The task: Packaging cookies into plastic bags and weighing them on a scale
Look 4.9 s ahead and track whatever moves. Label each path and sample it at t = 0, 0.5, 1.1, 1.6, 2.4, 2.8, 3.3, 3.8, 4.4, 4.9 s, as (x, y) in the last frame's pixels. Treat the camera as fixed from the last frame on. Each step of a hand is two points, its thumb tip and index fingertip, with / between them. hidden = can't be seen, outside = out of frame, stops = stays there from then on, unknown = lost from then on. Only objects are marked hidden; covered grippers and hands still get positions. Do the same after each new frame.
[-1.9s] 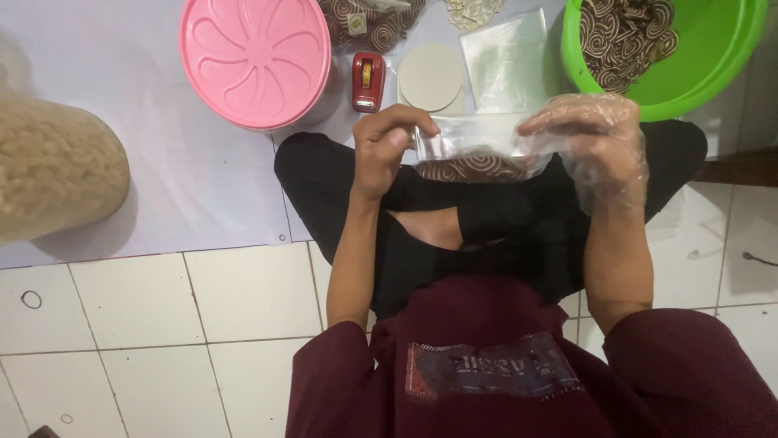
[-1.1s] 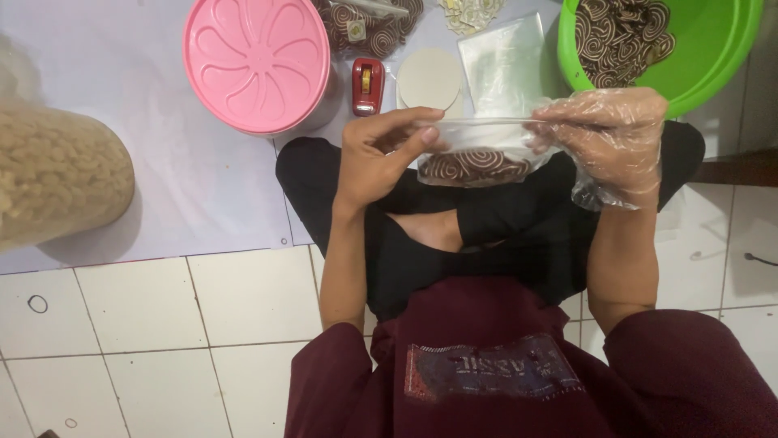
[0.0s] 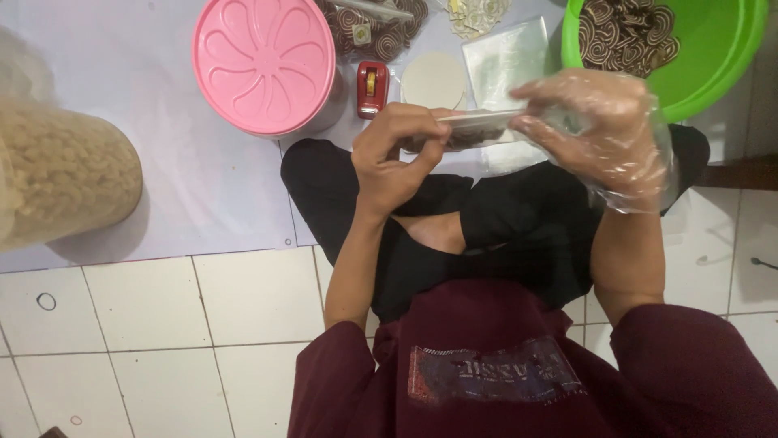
clear plastic bag of spiral cookies: (472, 131) (458, 136) (454, 152) (457, 139) (454, 143) (447, 173) (450, 180) (435, 182) (403, 151) (404, 149)
left hand: (444, 138)/(439, 129) (462, 149)/(456, 101) (452, 128)/(450, 90) (450, 134)/(454, 113) (442, 152)/(440, 101) (439, 135)/(443, 146) (450, 158)/(449, 159) (429, 157)/(425, 182) (369, 107)/(366, 96) (370, 92)/(366, 98)
right hand: (509, 118)/(516, 87) (489, 131)/(474, 125) (484, 98)/(459, 100) (477, 112)/(472, 90) (475, 137)/(470, 125) (462, 135)/(460, 128) (454, 166)/(459, 148) (433, 159)/(435, 153) (402, 122)/(383, 101) (407, 127)/(377, 98)

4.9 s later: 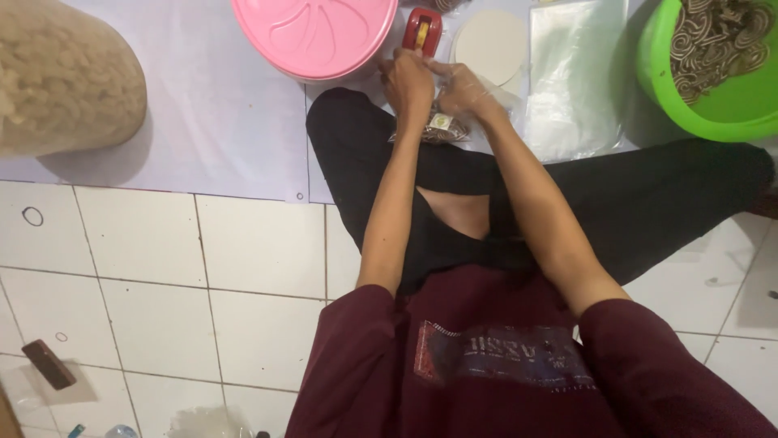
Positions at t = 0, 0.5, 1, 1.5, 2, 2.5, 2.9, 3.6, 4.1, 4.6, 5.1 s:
clear plastic bag of spiral cookies: (440, 124) (438, 121) (448, 124) (456, 140) (460, 144) (470, 150) (473, 165) (482, 165) (480, 167) (481, 134) hidden
left hand: (416, 53)/(409, 60) (399, 84)/(399, 79) (429, 93)/(426, 94) (457, 127)/(451, 125) (459, 130)/(448, 138) (477, 151)/(440, 99) (489, 147)/(463, 124) (496, 159)/(481, 122) (488, 157)/(482, 111) (439, 135)/(405, 74) (398, 112)/(388, 92)
right hand: (449, 100)/(422, 62) (443, 106)/(425, 65) (450, 99)/(446, 52) (470, 126)/(469, 82) (466, 134)/(471, 84) (486, 146)/(487, 98) (492, 145)/(501, 142) (493, 143)/(492, 139) (491, 139)/(493, 139) (500, 124)/(498, 118) outside

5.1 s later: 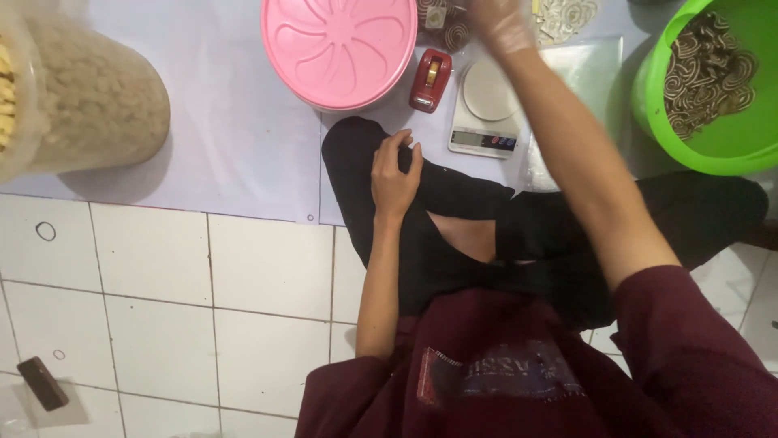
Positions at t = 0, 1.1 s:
left hand: (417, 150)/(408, 132) (549, 169)/(555, 150)
right hand: (429, 16)/outside (597, 126)/(587, 111)

